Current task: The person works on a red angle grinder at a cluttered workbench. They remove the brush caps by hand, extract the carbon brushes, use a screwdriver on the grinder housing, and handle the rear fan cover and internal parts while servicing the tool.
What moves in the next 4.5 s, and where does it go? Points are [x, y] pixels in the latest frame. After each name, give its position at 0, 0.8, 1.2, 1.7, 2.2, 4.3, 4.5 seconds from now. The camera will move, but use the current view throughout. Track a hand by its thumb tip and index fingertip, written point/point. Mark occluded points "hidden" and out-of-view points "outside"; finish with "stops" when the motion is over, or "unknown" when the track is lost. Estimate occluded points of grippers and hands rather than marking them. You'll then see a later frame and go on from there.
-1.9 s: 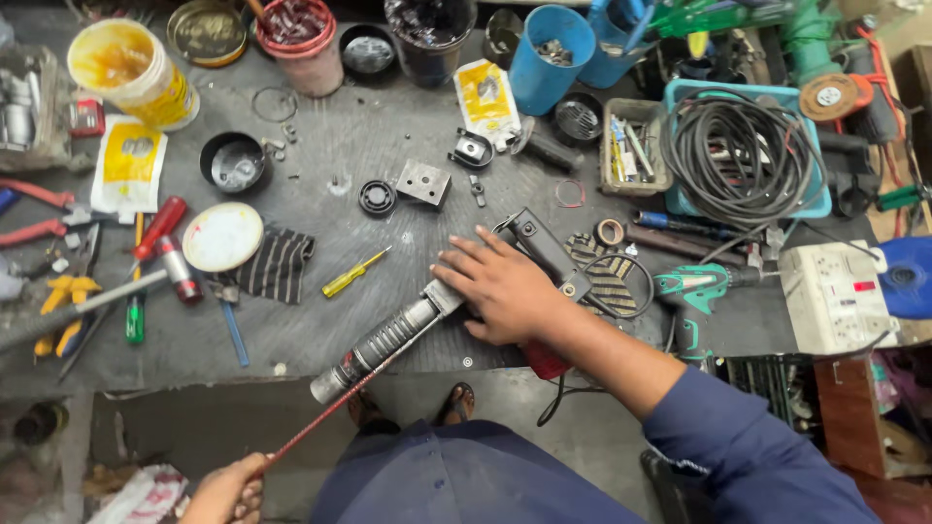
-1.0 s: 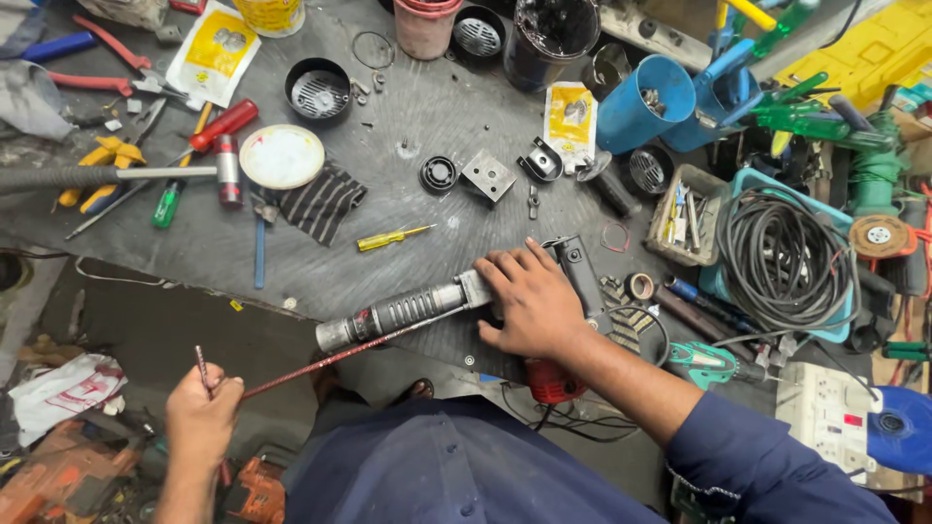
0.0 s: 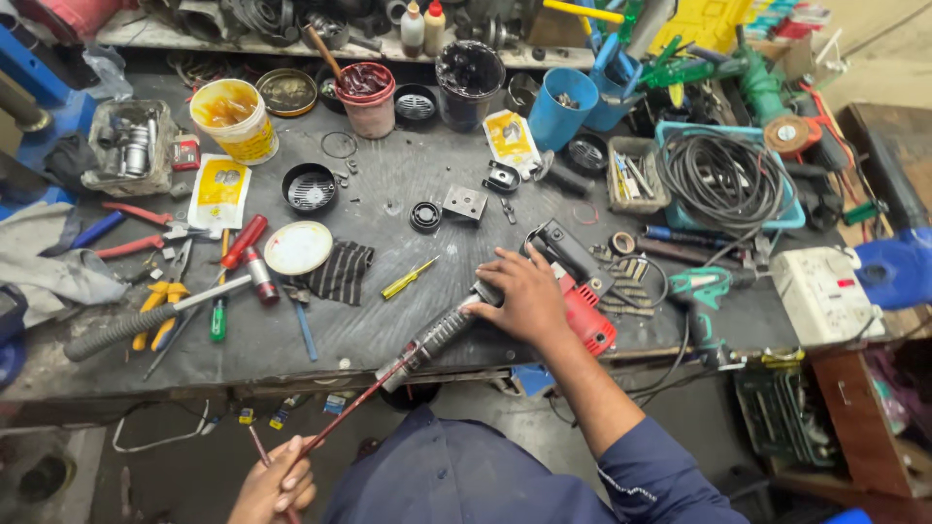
long red T-handle wrench: [367, 393] [391, 366] [394, 364] [392, 365] [383, 372] [371, 379] [363, 376]
left hand: [300, 434]/[329, 437] [337, 407]/[357, 410] [350, 397]/[375, 395] [345, 394]/[355, 395] [322, 388]/[318, 414] [288, 407]/[307, 409] [263, 425]/[286, 426]
right hand: [470, 316]/[483, 278] [471, 302]/[490, 273] [472, 300]/[490, 270] [477, 302]/[492, 273] [526, 312]/[541, 249] unknown

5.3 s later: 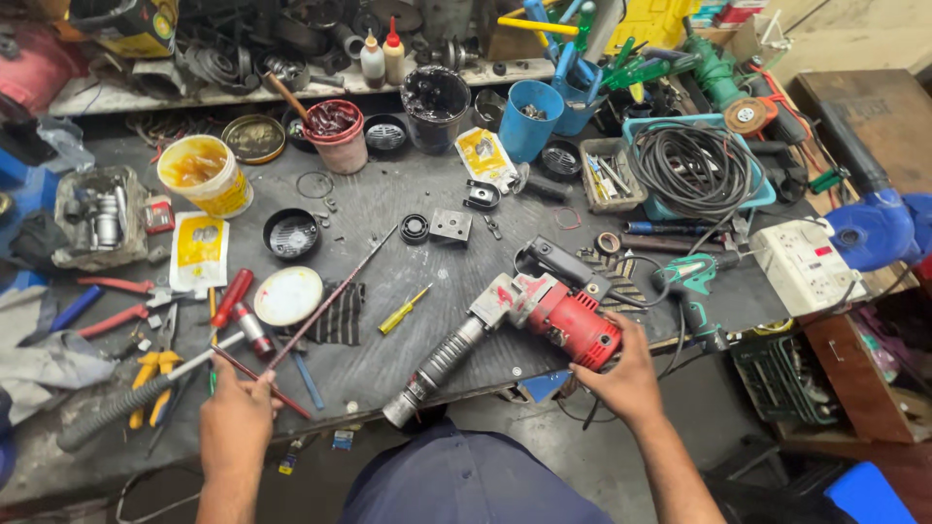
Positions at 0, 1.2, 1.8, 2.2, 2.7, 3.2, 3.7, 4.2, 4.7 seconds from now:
red and grey power tool: [524, 298] [515, 314] [514, 316] [471, 309] [488, 346] [470, 318] [465, 318] [461, 299] [459, 296]
long red T-handle wrench: [323, 306] [369, 279] stops
left hand: [269, 375]/[220, 353] [396, 341]/[386, 319] [338, 283]/[330, 279] [362, 278]/[349, 267] [420, 364]/[420, 320] [318, 196]/[316, 201] [313, 226]/[310, 222] [374, 226]/[369, 214] [511, 350]/[517, 340]
right hand: [573, 367]/[609, 313] [538, 335]/[555, 265] [532, 336]/[568, 275] [488, 341]/[523, 286] [515, 428]/[539, 415] [491, 409]/[522, 367] [493, 407]/[522, 353] [500, 380]/[535, 322] [509, 379]/[537, 323]

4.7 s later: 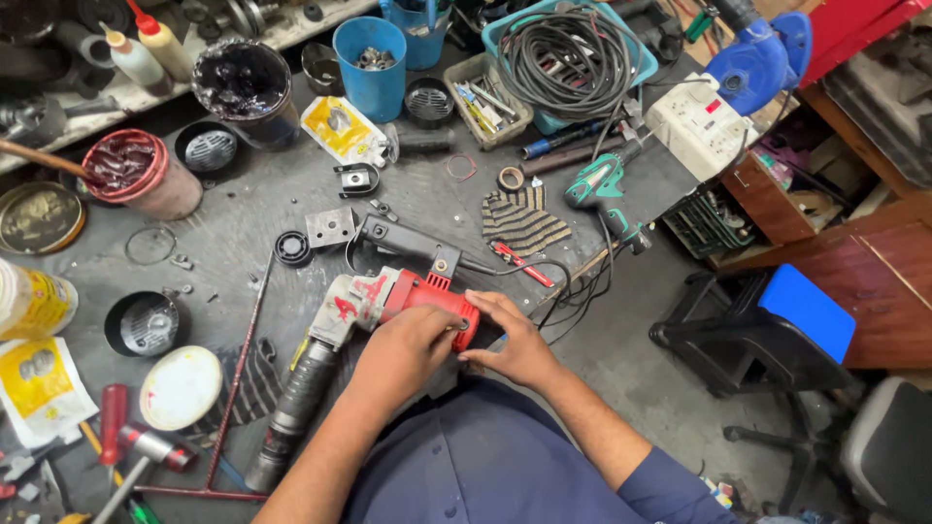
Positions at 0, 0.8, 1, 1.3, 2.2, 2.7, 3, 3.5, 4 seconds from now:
left hand: [450, 339]/[451, 326] [467, 326]/[443, 293] [462, 320]/[444, 302] [461, 322]/[452, 309] [456, 324]/[448, 314] [460, 326]/[456, 314] stops
right hand: [461, 362]/[467, 295] [482, 329]/[466, 290] stops

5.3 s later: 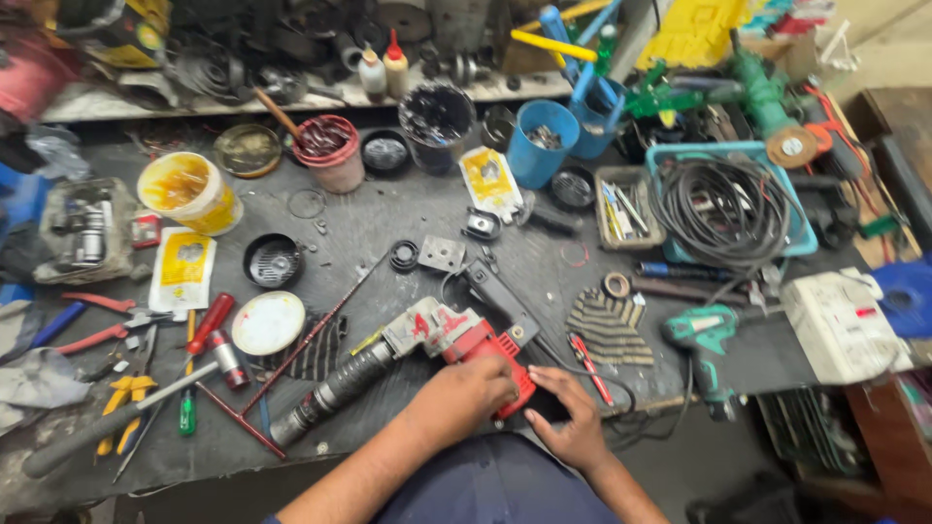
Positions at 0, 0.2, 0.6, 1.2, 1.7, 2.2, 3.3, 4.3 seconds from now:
small carbon brush: hidden hidden [512, 399] [359, 315] hidden hidden hidden hidden
left hand: [506, 400]/[511, 393] [509, 407]/[507, 400] [502, 413]/[506, 397] [350, 315]/[352, 308] [308, 235]/[303, 230] [317, 225]/[304, 224] [501, 418]/[506, 401] [498, 421]/[503, 402]
right hand: [527, 411]/[532, 375] [518, 423]/[531, 383] [511, 423]/[526, 393] [515, 408]/[521, 394] [514, 411]/[520, 396] [519, 421]/[523, 397] [523, 416]/[526, 393] [526, 408]/[525, 380]

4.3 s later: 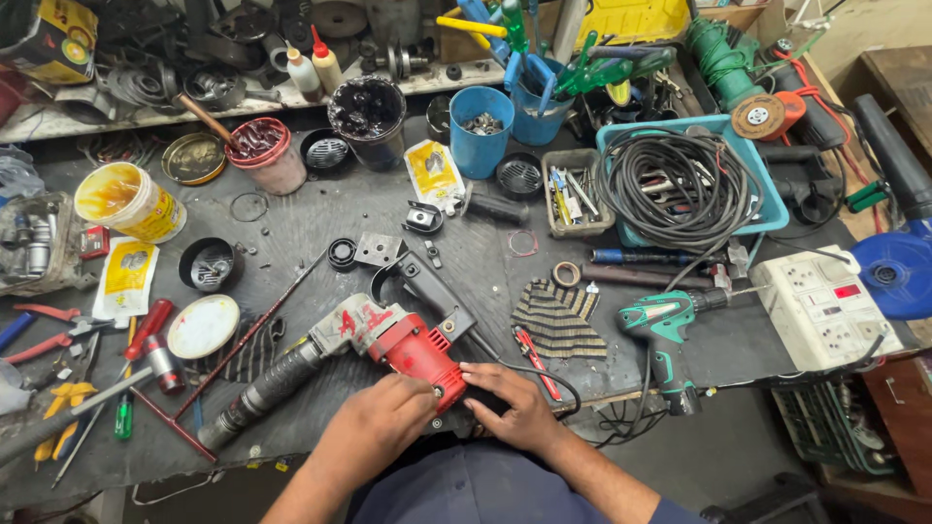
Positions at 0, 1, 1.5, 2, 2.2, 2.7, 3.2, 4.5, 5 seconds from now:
red and grey power tool: [379, 329] [377, 329] [377, 327] [376, 325] [376, 325] [386, 330] [390, 334] [403, 336] [389, 337]
left hand: [428, 418]/[431, 397] [431, 407]/[431, 398] [421, 410]/[434, 396] [420, 414]/[435, 394] [419, 411]/[437, 392] [433, 415]/[444, 401] [429, 418]/[451, 394] [275, 245]/[280, 249] [264, 246]/[266, 252]
right hand: [470, 404]/[466, 375] [470, 402]/[466, 375] [471, 401]/[466, 374] [473, 403]/[470, 375] [472, 408]/[468, 379] [460, 417]/[467, 385] [448, 427]/[473, 390] [436, 409]/[485, 371] [439, 440]/[457, 408]

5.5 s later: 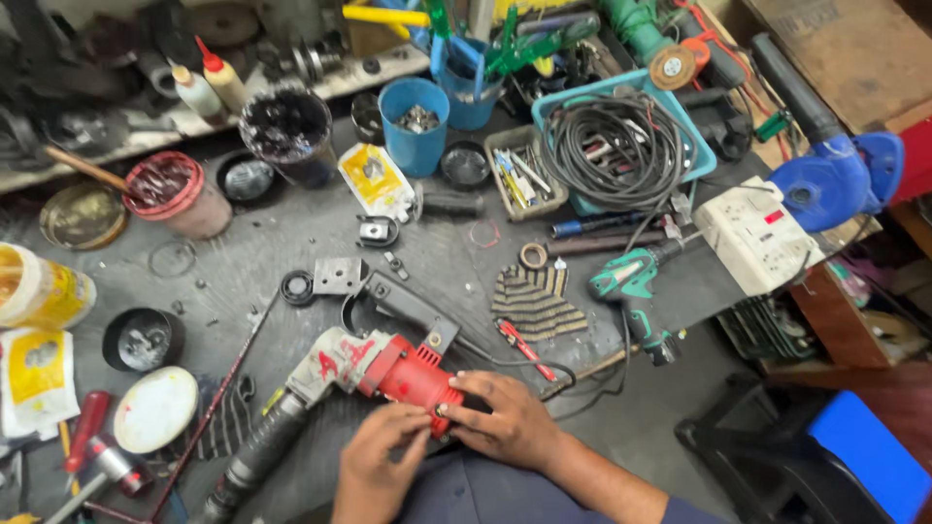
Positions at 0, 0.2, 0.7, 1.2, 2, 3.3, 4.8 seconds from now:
red and grey power tool: [364, 361] [362, 359] [360, 358] [354, 359] [345, 356] [374, 351] [387, 352]
left hand: [421, 431]/[420, 414] [430, 426]/[424, 414] [431, 431]/[433, 413] [433, 425]/[432, 406] [430, 430]/[433, 406] outside [112, 425]/[93, 436]
right hand: [456, 432]/[445, 406] [452, 428]/[450, 386] [455, 421]/[447, 384] [457, 422]/[444, 382] [452, 413]/[445, 391] [453, 403]/[466, 395] [464, 405]/[472, 400]

